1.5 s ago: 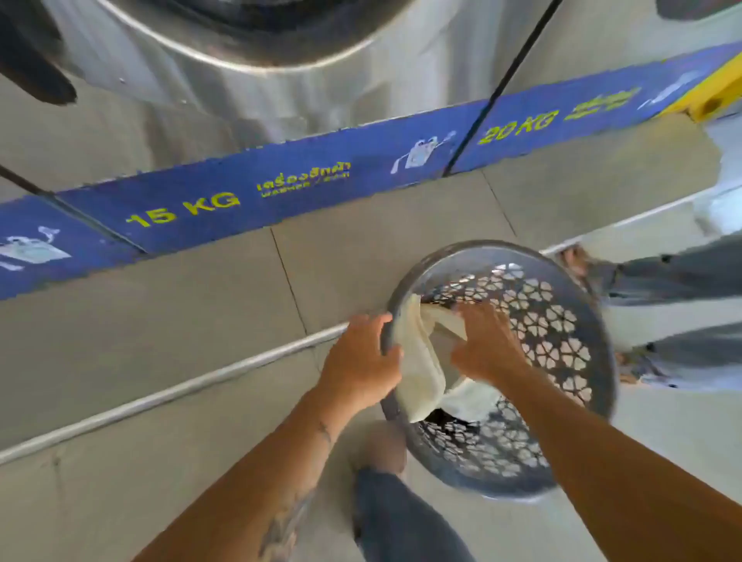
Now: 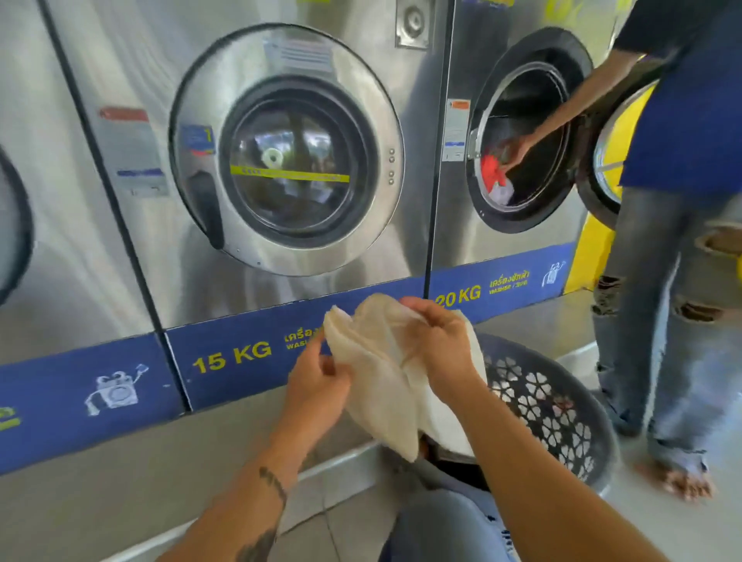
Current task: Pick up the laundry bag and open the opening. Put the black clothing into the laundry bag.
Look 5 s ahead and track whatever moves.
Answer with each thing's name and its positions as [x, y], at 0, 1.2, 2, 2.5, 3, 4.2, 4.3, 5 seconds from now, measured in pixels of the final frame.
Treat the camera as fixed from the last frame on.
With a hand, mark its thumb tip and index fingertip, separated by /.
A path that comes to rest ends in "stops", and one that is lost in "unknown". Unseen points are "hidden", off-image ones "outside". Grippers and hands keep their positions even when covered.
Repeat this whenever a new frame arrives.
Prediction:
white mesh laundry bag: [394, 373] [261, 462] [254, 451] [280, 446] [324, 466] [344, 446] [343, 446] [316, 435]
black clothing with patterned band: [452, 466] [452, 466] [452, 466] [452, 466] [452, 466] [462, 468] [451, 437] [356, 382]
left hand: [352, 357]/[348, 328] [229, 403]/[252, 370] [195, 406]/[221, 377] [235, 403]/[261, 371] [262, 402]/[290, 366] [333, 370]/[351, 352] [328, 368]/[345, 348] [305, 357]/[330, 334]
right hand: [406, 325]/[398, 307] [309, 422]/[290, 402] [275, 415]/[258, 385] [315, 399]/[299, 369] [399, 419]/[377, 401] [443, 428]/[443, 431] [439, 394]/[441, 395] [365, 397]/[356, 383]

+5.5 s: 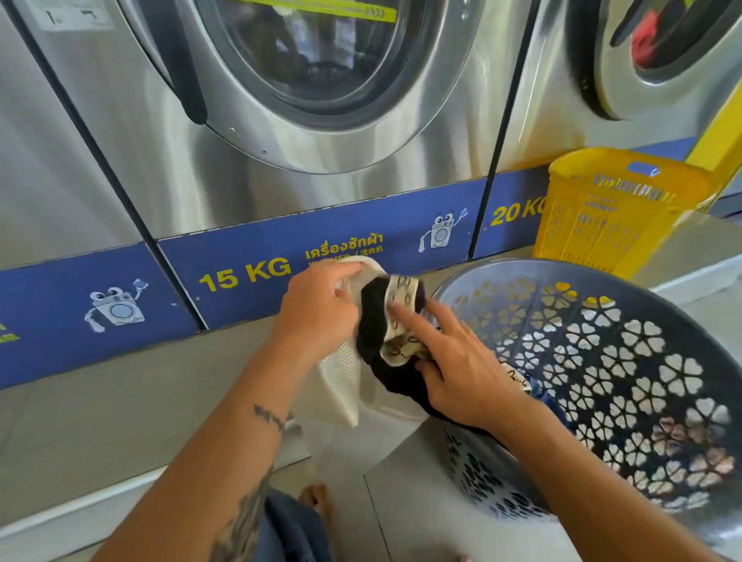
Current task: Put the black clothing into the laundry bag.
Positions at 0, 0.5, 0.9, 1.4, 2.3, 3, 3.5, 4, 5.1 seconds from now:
white mesh laundry bag: [345, 400] [340, 394] [345, 396] [332, 398] [340, 401] [323, 399] [357, 452] [278, 499] [323, 545]
black clothing with patterned band: [400, 348] [422, 388] [425, 384] [411, 374] [422, 382] [387, 387] [387, 361] [406, 386] [313, 459]
left hand: [333, 289]/[361, 261] [330, 291]/[363, 260] [350, 304]/[377, 271] [341, 302]/[373, 274] [354, 301]/[378, 277] [339, 305]/[376, 280] [332, 324]/[378, 292] [265, 375]/[307, 337] [286, 438]/[310, 398]
right hand: [425, 362]/[396, 299] [425, 373]/[418, 299] [432, 366]/[443, 346] [422, 386]/[426, 313] [420, 388]/[431, 357] [389, 430]/[381, 341] [408, 374]/[420, 333] [330, 466]/[300, 411] [343, 469]/[307, 456]

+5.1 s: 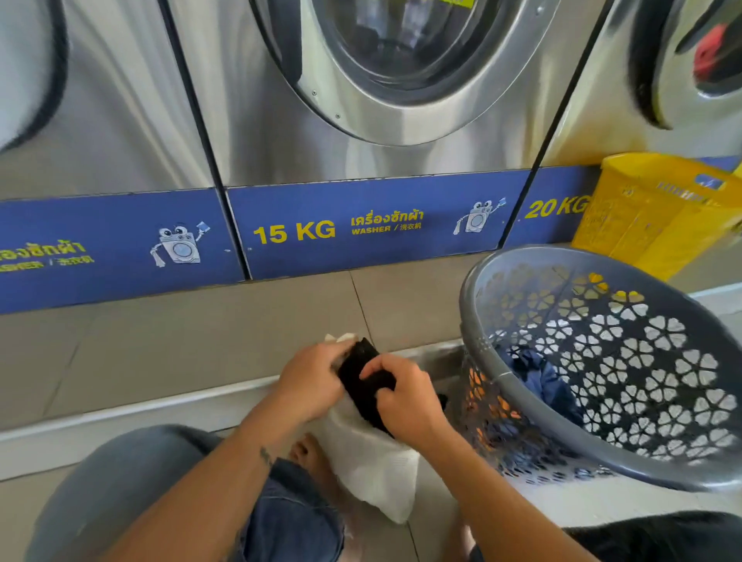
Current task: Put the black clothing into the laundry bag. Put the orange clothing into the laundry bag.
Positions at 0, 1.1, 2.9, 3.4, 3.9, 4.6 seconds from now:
white mesh laundry bag: [365, 454] [367, 438] [418, 392] [409, 412] [391, 419] [382, 427]
black clothing with patterned band: [365, 382] [381, 393] [448, 367] [441, 379] [421, 386] [406, 392]
orange clothing: [487, 400] [487, 400] [483, 361] [528, 349] [495, 383] [561, 274]
left hand: [339, 366]/[361, 337] [319, 360]/[345, 336] [421, 329]/[434, 297] [412, 333]/[429, 305] [390, 343]/[404, 311] [367, 353]/[387, 316]
right hand: [387, 397]/[360, 380] [417, 436]/[393, 388] [479, 383]/[474, 378] [527, 333]/[525, 331] [499, 393]/[508, 325] [568, 255]/[571, 228]

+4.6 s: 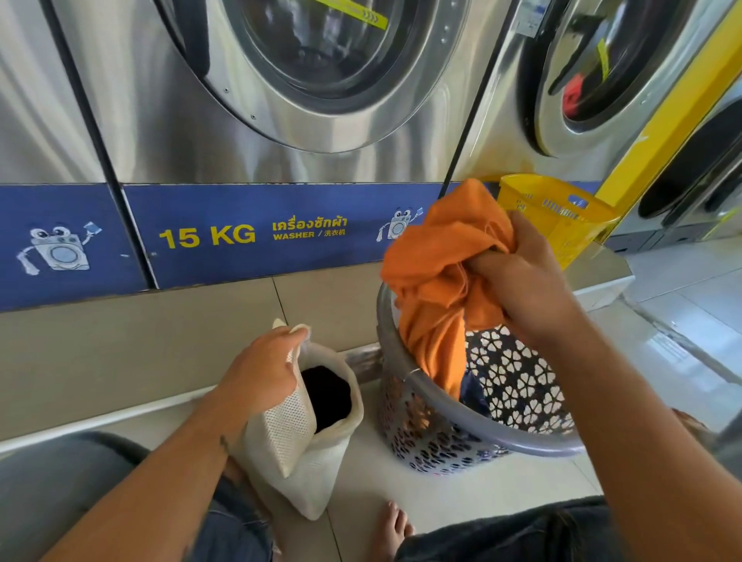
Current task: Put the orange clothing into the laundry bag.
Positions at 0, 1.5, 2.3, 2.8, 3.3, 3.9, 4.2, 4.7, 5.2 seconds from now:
white mesh laundry bag: [301, 435] [269, 447] [244, 461] [243, 450] [238, 453] [243, 443] [242, 448] [276, 443] [295, 445]
black clothing with patterned band: [326, 396] [290, 432] hidden hidden hidden hidden hidden [301, 393] [329, 411]
orange clothing: [446, 272] [375, 355] [295, 424] [285, 446] [270, 417] [281, 420] [274, 431] [283, 402] [308, 413]
left hand: [286, 359]/[306, 321] [246, 369]/[269, 326] [255, 386]/[277, 345] [258, 385]/[282, 353] [241, 372]/[276, 329] [238, 381]/[273, 345] [248, 381]/[281, 345] [242, 362]/[269, 326] [289, 372]/[302, 340]
right hand: [460, 257]/[463, 234] [281, 394]/[283, 360] [314, 400]/[324, 392] [285, 398]/[286, 410] [254, 419]/[246, 424] [284, 432]/[288, 401] [267, 447]/[270, 419] [312, 418]/[315, 411] [335, 411]/[321, 369]

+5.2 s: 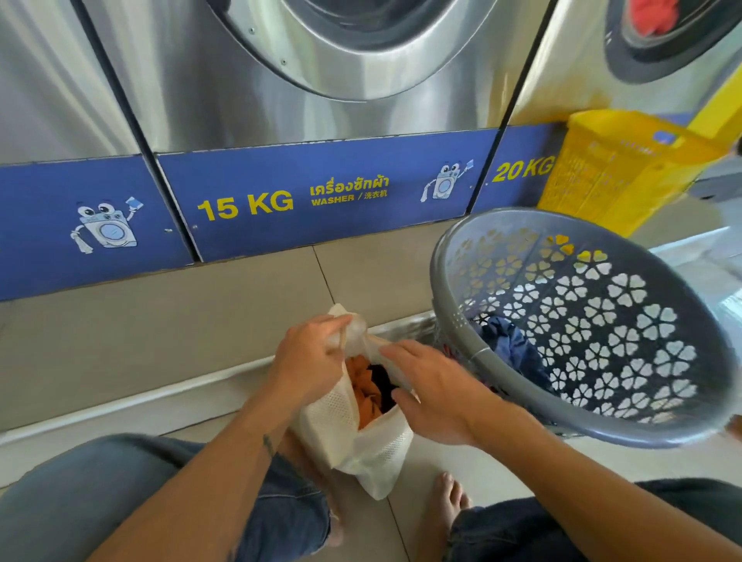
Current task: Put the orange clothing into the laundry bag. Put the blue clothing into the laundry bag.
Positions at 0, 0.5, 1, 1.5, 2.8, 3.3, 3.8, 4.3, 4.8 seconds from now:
white mesh laundry bag: [350, 423] [416, 400] [415, 362] [405, 367] [367, 404] [357, 400] [357, 399] [348, 391] [347, 406]
black clothing with patterned band: [384, 388] [454, 388] [451, 375] [448, 363] hidden hidden hidden hidden hidden
orange clothing: [362, 390] [429, 367] [435, 348] [424, 339] hidden hidden hidden hidden hidden
blue clothing: [512, 350] [512, 350] [505, 388] [511, 376] [432, 342] [413, 357] [439, 351] [417, 356] [430, 349]
left hand: [339, 348]/[351, 313] [406, 314]/[416, 278] [421, 287]/[437, 264] [398, 296]/[418, 263] [371, 293]/[398, 237] [366, 284]/[384, 222] [370, 293]/[390, 235] [354, 274]/[371, 215] [350, 294]/[375, 238]
right hand: [392, 390]/[374, 345] [508, 341]/[500, 294] [484, 367]/[470, 326] [494, 338]/[483, 338] [454, 333]/[446, 292] [418, 362]/[385, 305] [489, 345]/[474, 327] [437, 321]/[409, 285] [474, 330]/[470, 323]

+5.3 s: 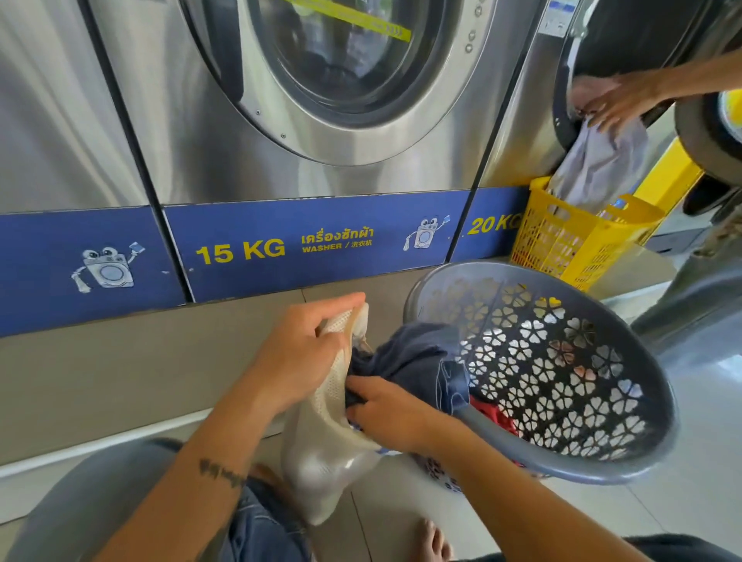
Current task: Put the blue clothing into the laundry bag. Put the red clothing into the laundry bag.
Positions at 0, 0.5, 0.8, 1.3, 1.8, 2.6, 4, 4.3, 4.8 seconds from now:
white mesh laundry bag: [327, 435] [316, 446] [310, 473] [286, 472] [300, 457] [324, 460] [361, 431] [352, 437] [339, 448]
blue clothing: [417, 369] [382, 392] [356, 412] [308, 417] [318, 409] [351, 420] [385, 397] [380, 404] [370, 410]
red clothing: [493, 419] [493, 419] [493, 419] [493, 419] [493, 419] [493, 419] [482, 432] [485, 437] [483, 396]
left hand: [338, 340]/[367, 293] [321, 342]/[345, 296] [307, 369]/[332, 334] [263, 392]/[286, 351] [287, 386]/[310, 349] [317, 387]/[329, 350] [371, 368]/[381, 338] [364, 373]/[377, 343] [350, 377]/[364, 348]
right hand: [355, 409]/[334, 404] [420, 404]/[409, 373] [380, 378]/[362, 364] [297, 452]/[288, 423] [310, 438]/[310, 436] [457, 377]/[433, 346] [456, 439]/[440, 417] [456, 428]/[448, 421] [470, 375]/[464, 366]

